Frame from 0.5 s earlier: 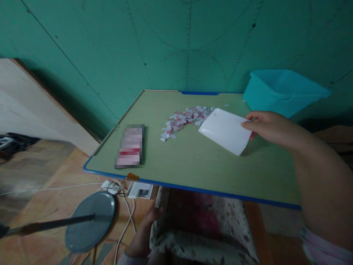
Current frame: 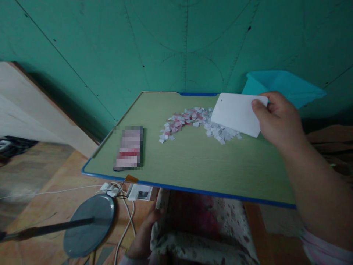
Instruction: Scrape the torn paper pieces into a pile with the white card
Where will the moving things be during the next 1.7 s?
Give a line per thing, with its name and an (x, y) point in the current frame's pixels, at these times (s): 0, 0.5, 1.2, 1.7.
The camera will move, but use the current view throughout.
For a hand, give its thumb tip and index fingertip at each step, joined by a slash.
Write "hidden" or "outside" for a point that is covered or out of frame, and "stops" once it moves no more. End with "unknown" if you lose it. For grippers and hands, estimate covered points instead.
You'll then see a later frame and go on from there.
white card: (238, 114) (232, 93) (191, 122) (202, 126)
torn paper pieces: (197, 119) (197, 119) (189, 120) (192, 121)
right hand: (253, 103)/(252, 102) (246, 105)/(249, 100) (210, 117)/(201, 116) (227, 125)/(220, 122)

